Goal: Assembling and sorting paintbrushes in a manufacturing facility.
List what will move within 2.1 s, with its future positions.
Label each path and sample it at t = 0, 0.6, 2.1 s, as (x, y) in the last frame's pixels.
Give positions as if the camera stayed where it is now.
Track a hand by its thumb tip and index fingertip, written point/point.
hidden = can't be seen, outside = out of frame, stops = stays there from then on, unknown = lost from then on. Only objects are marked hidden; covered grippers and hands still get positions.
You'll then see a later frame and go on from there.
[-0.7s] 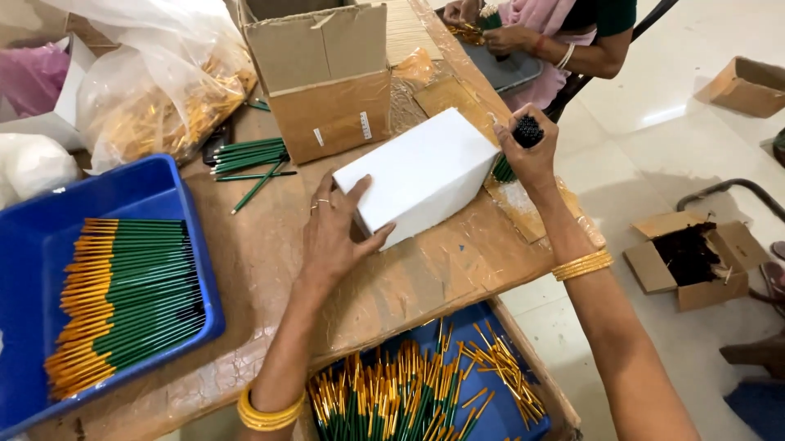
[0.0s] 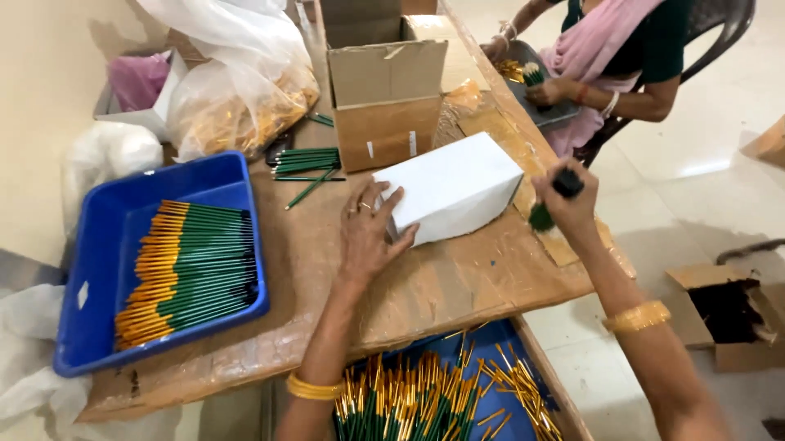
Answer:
bundle of green brush handles: (554, 200) (451, 433) (423, 438)
left hand: (413, 229)/(400, 193) (464, 433)/(497, 434) outside/(448, 438)
right hand: (535, 177)/(550, 183) outside (482, 368)/(475, 373)

